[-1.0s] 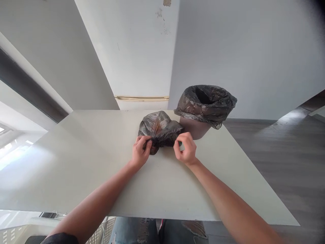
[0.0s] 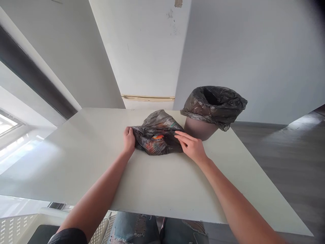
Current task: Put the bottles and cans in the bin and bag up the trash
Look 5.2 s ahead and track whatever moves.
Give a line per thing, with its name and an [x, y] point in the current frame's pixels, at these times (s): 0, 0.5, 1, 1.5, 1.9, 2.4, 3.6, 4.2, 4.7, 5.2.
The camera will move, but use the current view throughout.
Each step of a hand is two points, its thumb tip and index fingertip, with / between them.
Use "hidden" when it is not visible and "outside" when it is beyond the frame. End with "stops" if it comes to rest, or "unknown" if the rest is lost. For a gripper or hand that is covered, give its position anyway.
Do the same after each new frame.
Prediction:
black plastic bag of trash: [158, 133] [162, 135] [161, 133] [166, 135] [165, 139] [166, 139] [175, 140] [173, 144] stops
clear plastic bottle with teal cap: hidden hidden [175, 132] [168, 141] [138, 129] [101, 120] stops
clear plastic bottle with teal cap: hidden hidden hidden hidden [161, 134] [161, 134] [167, 139] [191, 137] [167, 153] hidden
left hand: [131, 128]/[132, 132] [140, 132]/[141, 130] [160, 142]/[164, 134] [159, 140]/[162, 130] [144, 131]/[132, 121] [114, 126]/[99, 123] [159, 147]/[160, 144] [150, 140]/[155, 138] [162, 173]/[161, 155] unknown
right hand: [182, 140]/[175, 138] [182, 142]/[183, 129] [179, 139]/[181, 135] [176, 154]/[177, 145] [180, 138]/[179, 131] [186, 137]/[184, 133] [176, 141]/[167, 135] [197, 140]/[200, 129] [188, 145]/[177, 133] [174, 156]/[160, 152]

